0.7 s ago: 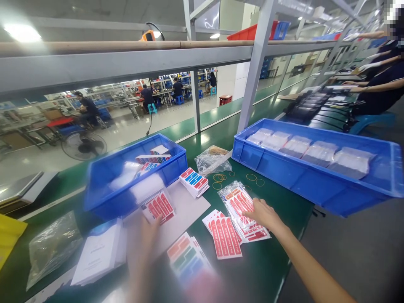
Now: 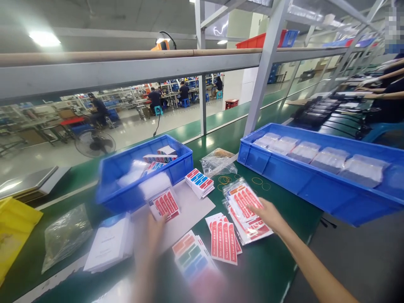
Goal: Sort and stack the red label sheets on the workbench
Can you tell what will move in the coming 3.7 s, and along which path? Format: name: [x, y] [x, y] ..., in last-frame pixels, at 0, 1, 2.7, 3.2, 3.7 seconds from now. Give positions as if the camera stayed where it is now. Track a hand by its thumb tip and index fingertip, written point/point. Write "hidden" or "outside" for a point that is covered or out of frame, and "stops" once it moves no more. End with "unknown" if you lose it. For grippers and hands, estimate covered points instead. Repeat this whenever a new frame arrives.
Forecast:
bunch of bagged red label sheets: [165, 205] [169, 214] [168, 209] [166, 214] [159, 214]
right hand: [246, 203]/[248, 204] [169, 203]/[168, 198] [173, 219]/[167, 204] [170, 223]/[163, 201] [159, 212]/[155, 204]

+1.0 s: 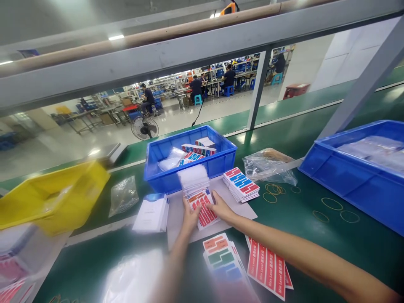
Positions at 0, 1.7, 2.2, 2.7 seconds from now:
right hand: [203, 198]/[203, 193] [208, 216]/[203, 199] [206, 220]/[199, 195] [196, 206]/[192, 196]

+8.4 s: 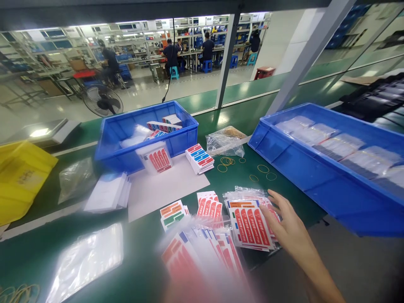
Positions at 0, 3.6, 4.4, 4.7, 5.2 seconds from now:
bagged red label sheet: hidden [228, 248] [255, 234] [245, 216] hidden
right hand: [264, 206]/[263, 195] [233, 245]/[227, 253] [258, 212]/[250, 201] [235, 239]/[225, 222] [241, 228]/[233, 216]

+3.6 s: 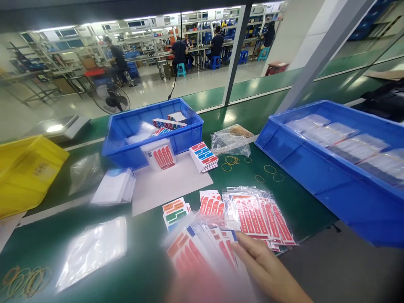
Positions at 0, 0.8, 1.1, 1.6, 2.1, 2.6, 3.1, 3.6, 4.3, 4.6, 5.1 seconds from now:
bunch of bagged red label sheets: [201, 255] [195, 252] [202, 252] [204, 253] [199, 253] [195, 253] [193, 252] [192, 252] [193, 249] [195, 250] [198, 250]
bagged red label sheet: [229, 248] [258, 237] [249, 217] hidden hidden hidden hidden hidden hidden hidden hidden
bagged red label sheet: hidden hidden hidden hidden hidden hidden hidden hidden [245, 223] [244, 214] hidden
left hand: [193, 265]/[198, 261] [191, 262]/[195, 252] [195, 262]/[199, 254] [196, 262]/[199, 255] [196, 262]/[197, 248] [193, 263]/[195, 248] [193, 261]/[196, 254] [194, 260]/[196, 251] [193, 255]/[194, 248] [197, 255]/[195, 243] [197, 255]/[196, 243]
right hand: [234, 245]/[227, 253] [262, 213]/[254, 202] [237, 240]/[227, 222] [244, 230]/[236, 216] [261, 212]/[259, 197] [270, 207]/[272, 193] [260, 213]/[254, 201] [248, 223]/[243, 223] [259, 204]/[259, 191] [230, 236]/[221, 220] [233, 231]/[224, 216]

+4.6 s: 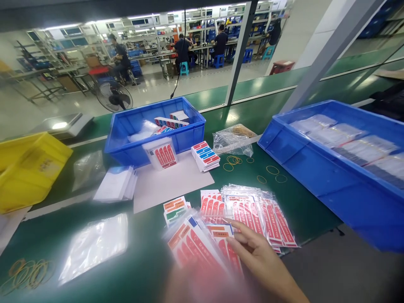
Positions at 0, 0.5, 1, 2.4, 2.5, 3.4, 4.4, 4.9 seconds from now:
bunch of bagged red label sheets: [196, 248] [198, 249] [195, 249] [196, 249] [195, 249] [133, 269] outside outside
bagged red label sheet: hidden hidden hidden [225, 250] [232, 252] [164, 254] hidden hidden
left hand: [197, 254]/[196, 241] [198, 253]/[196, 242] [195, 251]/[194, 240] [197, 249]/[195, 235] [195, 249]/[193, 235] [126, 270]/[125, 255] outside/[82, 294] [81, 301]/[86, 286]
right hand: [230, 236]/[222, 220] [234, 231]/[225, 216] [254, 212]/[252, 196] [228, 233]/[219, 220] [234, 227]/[227, 217] [170, 239]/[171, 247] [108, 270]/[115, 265] [150, 222]/[156, 208]

